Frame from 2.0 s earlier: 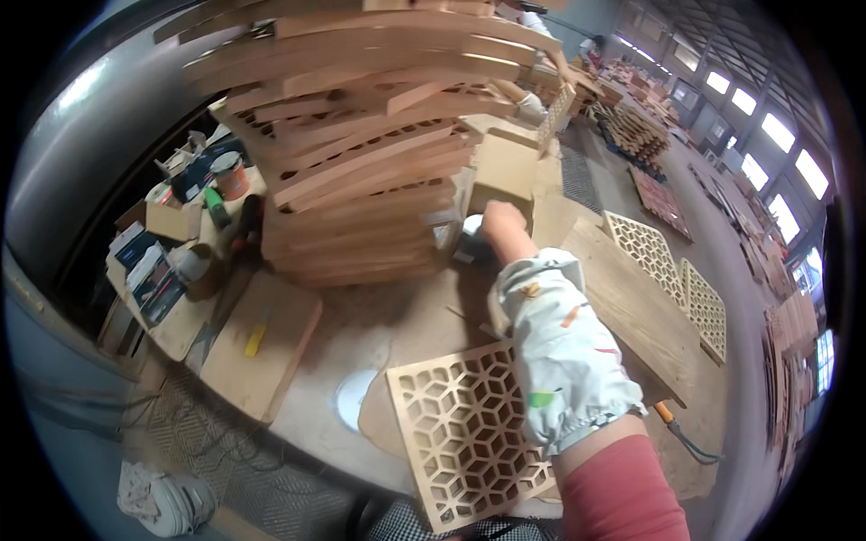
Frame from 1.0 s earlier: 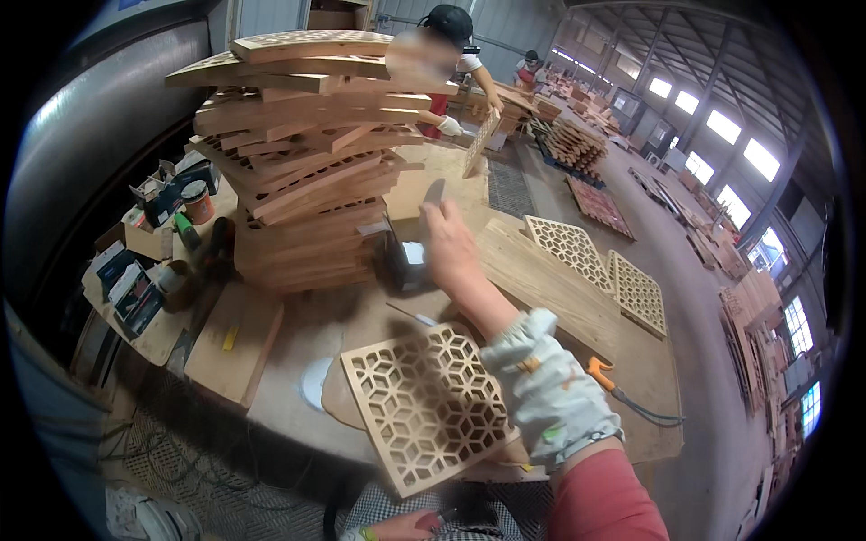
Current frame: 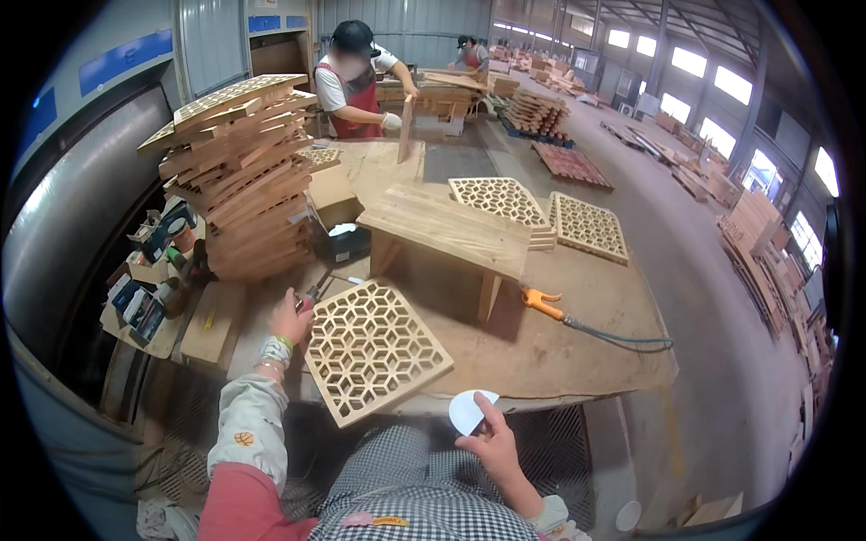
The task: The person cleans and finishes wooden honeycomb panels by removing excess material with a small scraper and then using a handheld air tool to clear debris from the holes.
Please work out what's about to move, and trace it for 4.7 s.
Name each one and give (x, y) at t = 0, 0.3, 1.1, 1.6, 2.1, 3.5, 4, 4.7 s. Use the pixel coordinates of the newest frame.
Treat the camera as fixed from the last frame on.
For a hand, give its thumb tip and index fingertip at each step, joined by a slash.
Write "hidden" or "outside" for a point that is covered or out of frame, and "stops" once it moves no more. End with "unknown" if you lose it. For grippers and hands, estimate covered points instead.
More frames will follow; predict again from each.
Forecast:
light blue half-round sandpaper: (470, 408) (450, 417) (454, 432) (475, 405) (498, 393) (492, 358) stops
left hand: (312, 312)/(291, 289) (303, 304)/(289, 280) (372, 489)/(335, 411) (404, 408)/(395, 376) (472, 415)/(472, 409) (482, 375)/(476, 374) (474, 384)/(471, 378) (217, 311)/(211, 307)
right hand: (456, 442)/(476, 398) (453, 433)/(458, 406) (465, 437)/(459, 420) (483, 406)/(497, 385) (501, 395)/(503, 385) (492, 382)/(495, 380) (501, 381)/(507, 351) (500, 380)/(502, 352)

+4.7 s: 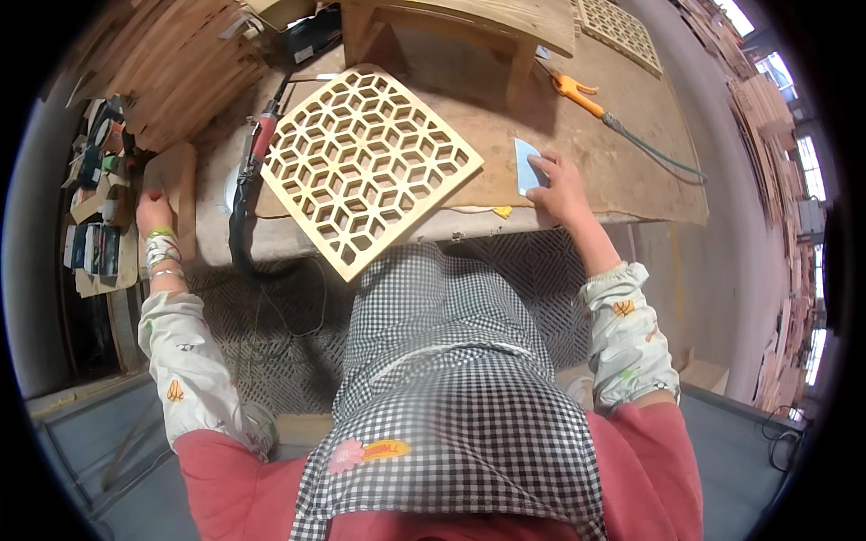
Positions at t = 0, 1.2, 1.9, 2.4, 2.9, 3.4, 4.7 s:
light blue half-round sandpaper: (528, 166) (498, 203) (498, 202) (496, 209) (501, 202) (501, 225) (533, 211)
yellow utility knife: (161, 189) (478, 233) (487, 242) (532, 313) (474, 231) (482, 230) (501, 182)
left hand: (164, 193)/(157, 193) (469, 242)/(471, 253) (482, 249)/(478, 258) (521, 317)/(513, 317) (479, 240)/(476, 240) (494, 239)/(489, 237) (496, 199)/(489, 185)
right hand: (532, 195)/(532, 159) (503, 240)/(505, 199) (507, 222)/(505, 193) (500, 204)/(502, 185) (504, 223)/(528, 213) (511, 248)/(507, 247) (559, 210)/(553, 204)

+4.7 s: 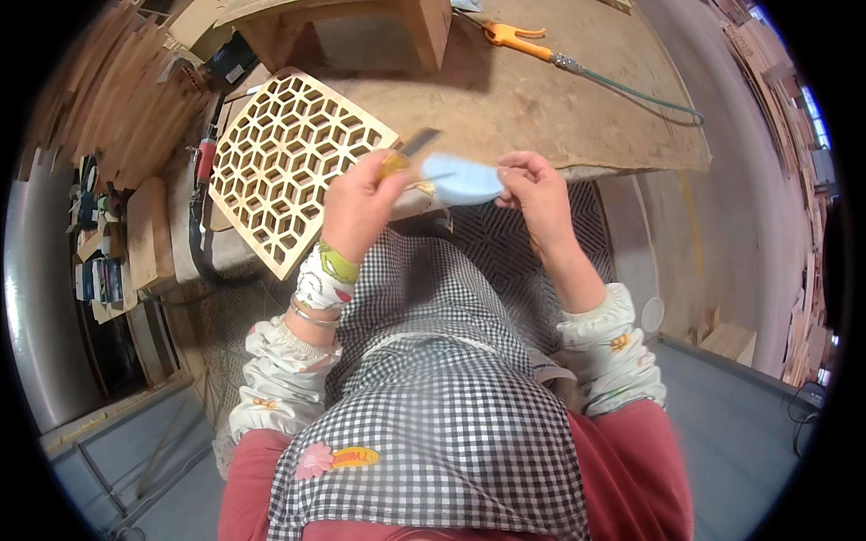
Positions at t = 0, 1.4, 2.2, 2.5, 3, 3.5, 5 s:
light blue half-round sandpaper: (463, 180) (436, 157) (388, 193) (385, 195) (388, 198) (390, 195) (420, 260)
yellow utility knife: (402, 157) (412, 161) (388, 214) (390, 216) (405, 234) (451, 270) (151, 216)
left hand: (408, 175)/(404, 161) (403, 172)/(408, 179) (376, 230)/(385, 239) (380, 231)/(385, 241) (400, 246)/(408, 255) (435, 283)/(434, 292) (426, 297)/(429, 285)
right hand: (499, 173)/(493, 167) (447, 185)/(453, 186) (404, 212)/(390, 169) (403, 212)/(386, 170) (405, 214)/(388, 172) (403, 212)/(392, 168) (513, 259)/(514, 234)

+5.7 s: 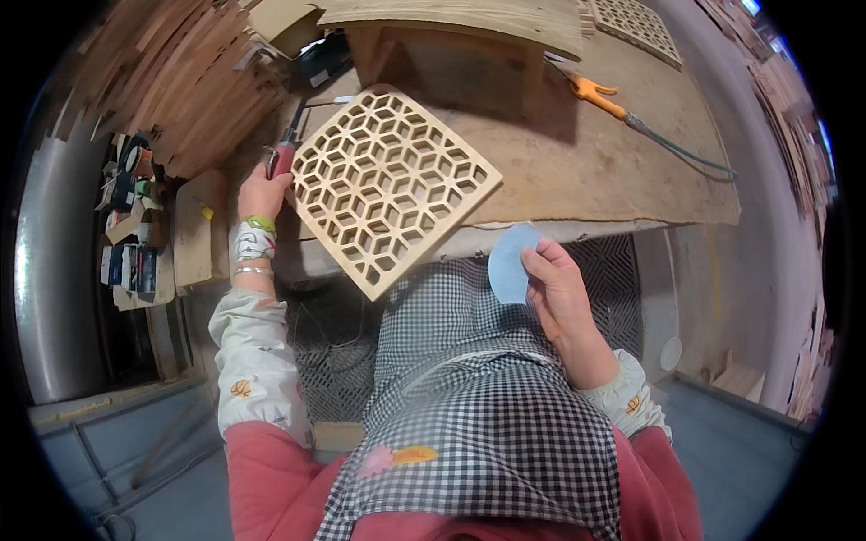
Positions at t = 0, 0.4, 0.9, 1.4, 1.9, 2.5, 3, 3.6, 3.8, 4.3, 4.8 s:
light blue half-round sandpaper: (511, 262) (512, 259) (548, 267) (553, 267) (553, 268) (577, 260) (565, 275) (561, 279) (561, 279) (566, 270) (562, 260)
red and black pneumatic file sander: (281, 160) (262, 296) (498, 332) (499, 332) (502, 327) (512, 328) (528, 318) (520, 324) (521, 327) (521, 334) (497, 345)
left hand: (287, 174)/(272, 169) (284, 324)/(292, 289) (497, 393)/(487, 340) (505, 363)/(493, 306) (503, 356)/(494, 303) (516, 358)/(501, 310) (538, 321)/(530, 323) (537, 316)/(522, 321) (535, 312)/(529, 326) (538, 305)/(521, 303) (529, 293)/(531, 288)
right hand: (527, 248)/(519, 247) (520, 264)/(517, 246) (552, 277)/(549, 256) (554, 285)/(553, 258) (557, 291)/(551, 261) (556, 282)/(553, 262) (551, 301)/(547, 276) (565, 279)/(554, 266) (563, 276)/(556, 258) (566, 264)/(557, 248) (560, 260)/(553, 239)

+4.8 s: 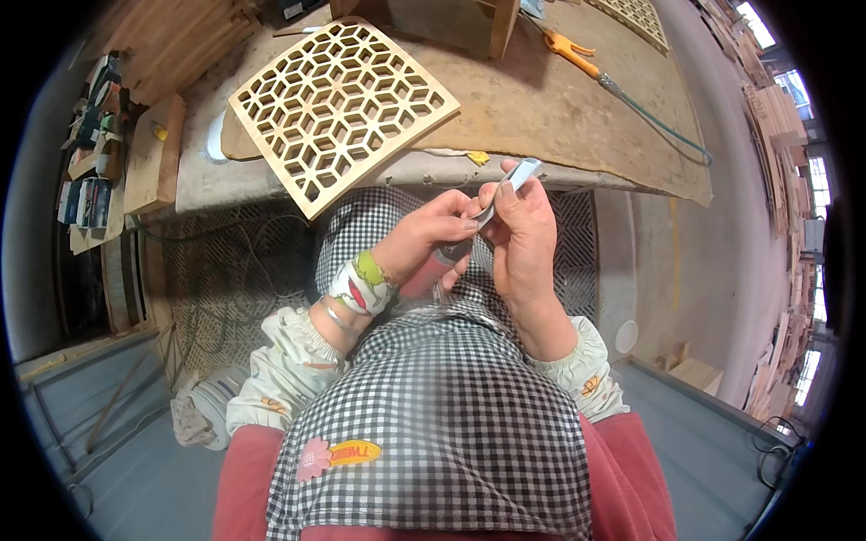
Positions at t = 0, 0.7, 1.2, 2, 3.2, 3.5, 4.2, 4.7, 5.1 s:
light blue half-round sandpaper: (511, 184) (493, 194) (516, 203) (513, 202) (539, 197) (539, 191) (559, 138) (513, 102) (470, 79)
red and black pneumatic file sander: (433, 269) (448, 227) (388, 264) (394, 259) (500, 219) (496, 226) (477, 198) (465, 189) (446, 154)
left hand: (473, 216)/(475, 215) (461, 232)/(455, 213) (474, 230)/(467, 221) (482, 227)/(469, 221) (513, 223)/(493, 195) (508, 211)/(495, 187) (457, 214)/(453, 197) (452, 182)/(465, 190) (436, 162)/(426, 158)
right hand: (508, 178)/(503, 164) (488, 182)/(482, 185) (519, 195)/(511, 172) (526, 188)/(523, 178) (548, 189)/(543, 168) (546, 178)/(536, 174) (571, 115)/(555, 123) (519, 103)/(506, 100) (466, 73)/(459, 74)

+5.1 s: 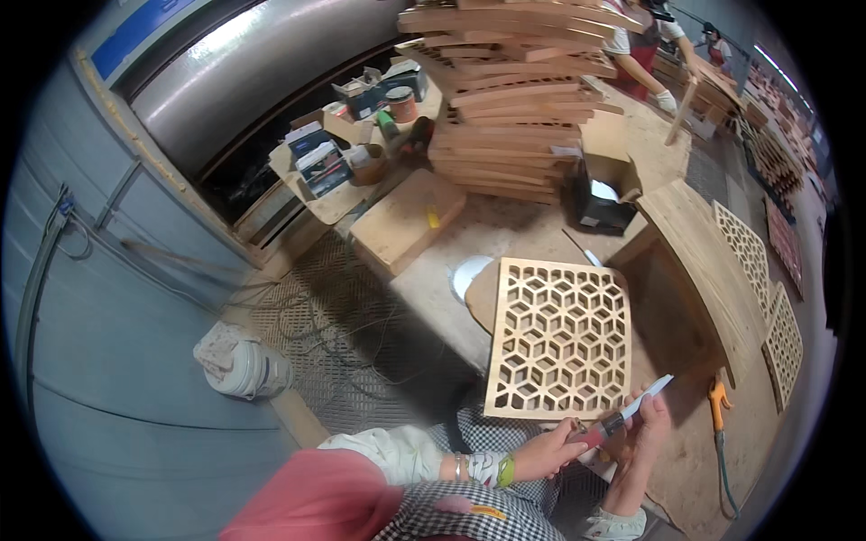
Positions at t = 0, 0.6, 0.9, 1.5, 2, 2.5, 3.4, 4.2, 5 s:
light blue half-round sandpaper: (647, 396) (611, 351) (607, 355) (596, 331) (595, 328) (595, 327) (593, 324) (605, 355) (604, 472)
red and black pneumatic file sander: (591, 438) (560, 404) (555, 402) (544, 379) (542, 375) (541, 375) (537, 374) (549, 399) (518, 492)
small white glue bottle: (359, 156) (366, 151) (370, 149) (490, 208) (577, 326) (577, 325) (568, 323) hidden hidden
left hand: (584, 445)/(579, 431) (359, 161)/(352, 156) (365, 151)/(359, 153) (469, 204)/(471, 188) (578, 329)/(570, 335) (578, 325)/(568, 331) (571, 326)/(562, 330) (431, 175)/(419, 155) (506, 504)/(537, 480)
right hand: (649, 392)/(645, 385) (608, 347)/(603, 345) (607, 350)/(601, 349) (599, 329)/(589, 328) (597, 327)/(588, 324) (596, 326)/(588, 322) (597, 326)/(589, 322) (605, 357)/(599, 353) (588, 475)/(596, 464)

